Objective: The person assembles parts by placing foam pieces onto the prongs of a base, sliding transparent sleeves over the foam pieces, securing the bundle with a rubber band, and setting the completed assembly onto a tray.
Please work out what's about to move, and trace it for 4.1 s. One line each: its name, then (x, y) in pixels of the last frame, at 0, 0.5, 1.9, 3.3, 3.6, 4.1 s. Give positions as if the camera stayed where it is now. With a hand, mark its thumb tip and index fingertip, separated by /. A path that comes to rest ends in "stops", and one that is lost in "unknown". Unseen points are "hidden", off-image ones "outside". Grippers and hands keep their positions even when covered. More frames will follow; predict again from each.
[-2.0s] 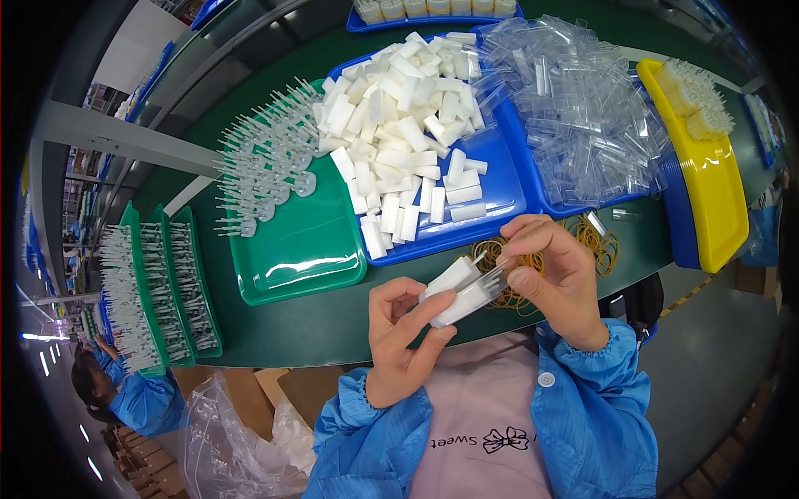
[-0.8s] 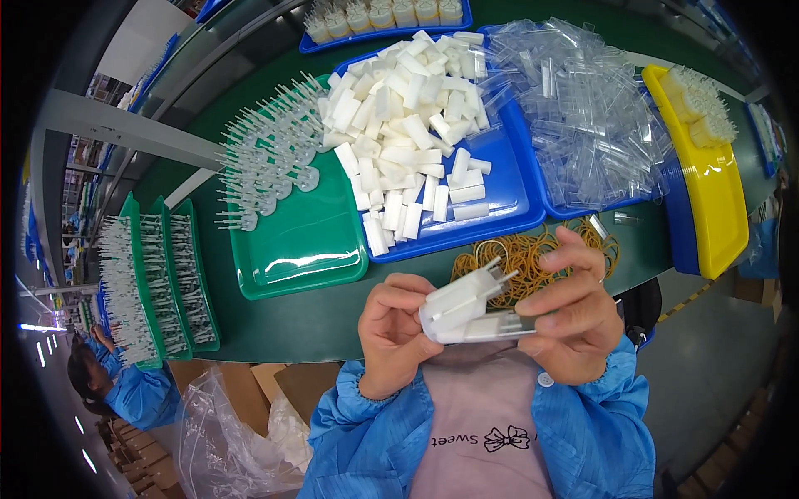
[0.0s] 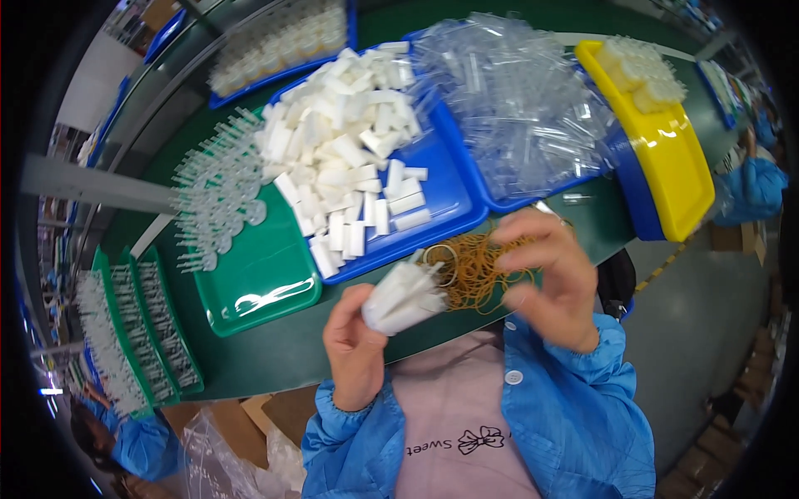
pronged base with foam bundle: (403, 297) (393, 292) (453, 317) (453, 310) (466, 321) (430, 292)
transparent sleeve: hidden hidden (490, 281) (486, 318) (474, 339) hidden
left hand: (387, 335)/(370, 290) (368, 325)/(351, 277) (441, 352)/(439, 311) (433, 338)/(412, 295) (449, 360)/(427, 314) (400, 321)/(400, 288)
right hand: (504, 294)/(505, 264) (579, 219)/(587, 199) (504, 297)/(508, 256) (503, 326)/(516, 303) (489, 343)/(504, 326) (558, 234)/(564, 214)

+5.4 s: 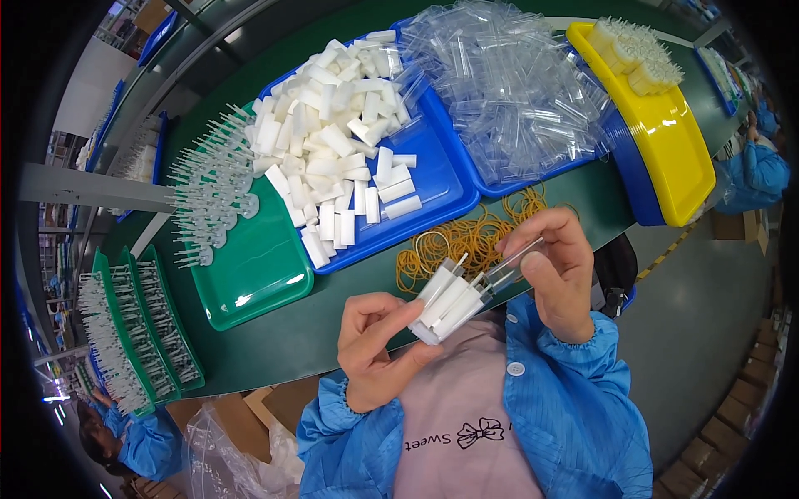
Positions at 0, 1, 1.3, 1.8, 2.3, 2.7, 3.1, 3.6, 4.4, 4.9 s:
pronged base with foam bundle: (447, 304) (450, 300) (463, 304) (469, 308) (470, 310) (465, 309) (459, 305) (434, 307) (388, 294) (285, 304)
transparent sleeve: (512, 262) (502, 259) (504, 267) (504, 263) (508, 268) (480, 281) hidden hidden hidden hidden
left hand: (443, 348)/(416, 302) (446, 345)/(422, 298) (457, 349)/(445, 292) (455, 347)/(459, 294) (454, 347)/(461, 294) (464, 343)/(456, 265) (450, 311)/(473, 284) (415, 290)/(459, 278) (384, 270)/(414, 264) (308, 295)/(290, 246)
right hand: (523, 263)/(521, 231) (506, 264)/(504, 225) (503, 276)/(509, 236) (505, 274)/(502, 232) (503, 283)/(504, 244) (490, 289)/(484, 254) (473, 326)/(445, 247) (444, 335)/(405, 247) (409, 324)/(368, 264) (423, 276)/(417, 272)

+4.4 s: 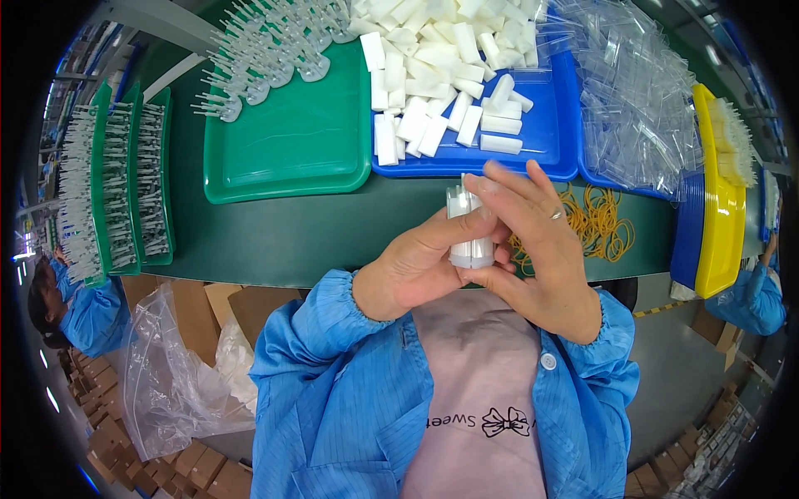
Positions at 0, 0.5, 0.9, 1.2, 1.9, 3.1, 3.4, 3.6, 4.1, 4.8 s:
pronged base with foam bundle: (471, 228) (335, 190) (432, 248) (485, 259) (408, 231) (431, 251) (431, 257) (431, 254) (430, 246) (457, 263)
yellow rubber band: hidden hidden (483, 207) (515, 223) (467, 304) (428, 231) (417, 240) (417, 238) (417, 233) (462, 262)
left hand: (479, 200)/(503, 208) (386, 189)/(364, 126) (472, 277)/(459, 192) (503, 274)/(497, 236) (407, 253)/(427, 217) (418, 246)/(409, 206) (417, 253)/(399, 207) (412, 252)/(398, 207) (414, 258)/(390, 208) (394, 284)/(414, 214)
right hand: (472, 271)/(485, 185) (491, 224)/(489, 217) (499, 212)/(504, 207) (515, 217)/(518, 213) (507, 352)/(514, 324) (458, 249)/(443, 219) (444, 246)/(426, 236) (449, 243)/(427, 231) (448, 255)/(430, 223) (481, 298)/(479, 238)

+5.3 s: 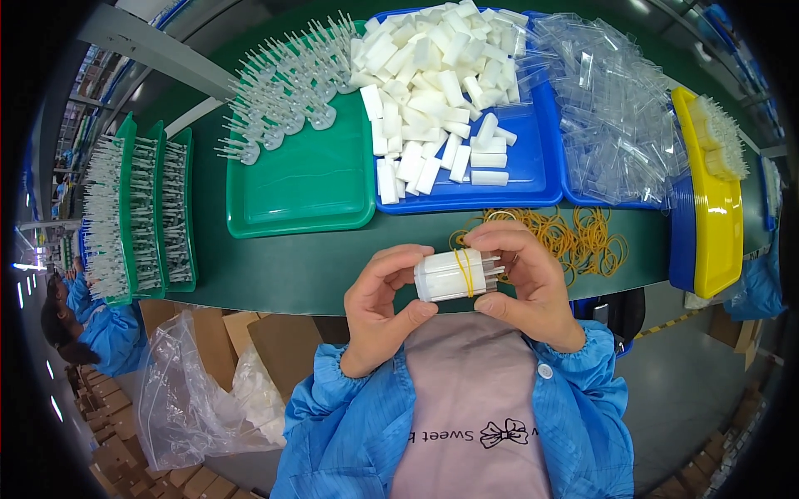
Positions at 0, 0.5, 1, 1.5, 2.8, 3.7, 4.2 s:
pronged base with foam bundle: (452, 274) (450, 273) (452, 269) (455, 272) (466, 258) (453, 275) (471, 266)
yellow rubber band: (466, 272) (456, 273) (460, 269) (452, 270) (470, 270) (448, 283) (451, 273)
left hand: (437, 309)/(419, 255) (429, 295)/(422, 243) (441, 308)/(410, 235) (458, 301)/(432, 231) (436, 263)/(468, 243) (405, 236)/(465, 242) (426, 226)/(482, 249)
right hand: (476, 308)/(477, 246) (473, 304)/(474, 256) (472, 302)/(478, 243) (473, 303)/(477, 255) (457, 291)/(491, 239) (471, 303)/(476, 241) (459, 301)/(459, 245)

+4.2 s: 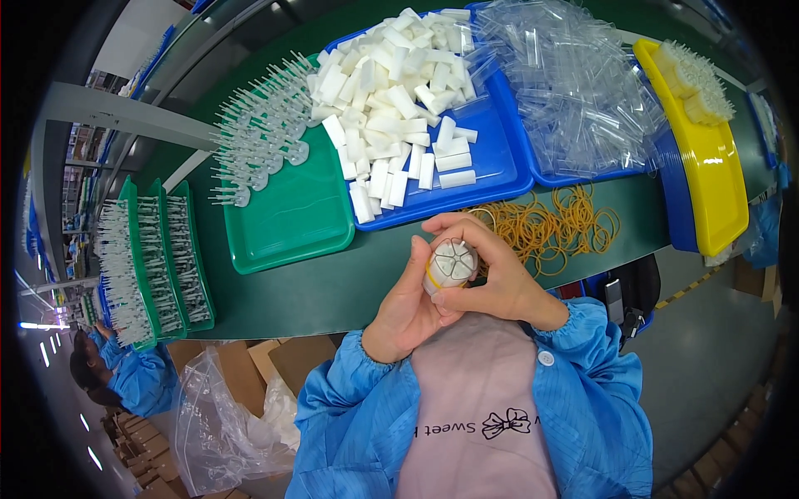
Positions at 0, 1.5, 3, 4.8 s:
pronged base with foam bundle: (451, 267) (697, 106) hidden hidden
gray pronged base: (296, 151) hidden (319, 218) (396, 321)
left hand: (403, 236)/(462, 249) (330, 227)/(349, 224) (324, 234)/(303, 199) (398, 338)/(387, 322)
right hand: (441, 302)/(434, 249) (692, 120)/(704, 95) (465, 134)/(438, 123) (445, 214)/(432, 193)

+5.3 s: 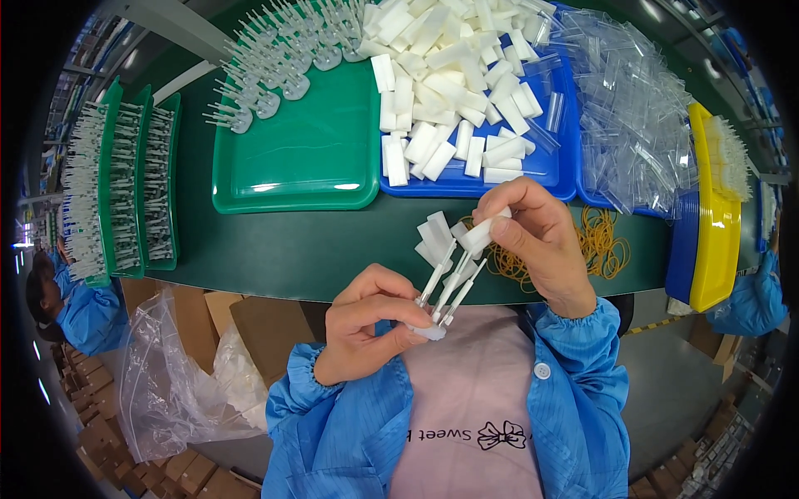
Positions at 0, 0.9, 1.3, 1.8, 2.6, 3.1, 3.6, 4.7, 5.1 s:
gray pronged base: (433, 318) (443, 305) (377, 257) (396, 277) (455, 297) (449, 302) (457, 314) (446, 303) (452, 302)
white foam piece: (483, 232) (463, 296) (383, 230) (410, 252) (474, 285) (473, 299) (475, 321) (468, 287) (473, 287)
white foam piece: (463, 236) (463, 236) (466, 238) (495, 222) (503, 245) (473, 284) (479, 305) (459, 277) (464, 276)
white foam piece: (463, 273) (463, 273) (463, 273) (463, 273) (463, 273) (463, 273) (463, 273) (539, 211) (511, 234)
left hand: (428, 338)/(425, 316) (434, 320)/(429, 298) (381, 276)/(359, 259) (395, 295)/(377, 273) (435, 321)/(461, 306) (443, 311)/(440, 278) (448, 321)/(436, 270) (429, 308)/(435, 301) (437, 314)/(450, 306)
right hand: (496, 224)/(485, 209) (470, 300)/(483, 280) (467, 256)/(467, 213) (491, 228)/(491, 201) (518, 223)/(509, 223) (486, 278)/(491, 266) (491, 309)/(495, 291) (536, 216)/(531, 210) (520, 229)/(506, 233)

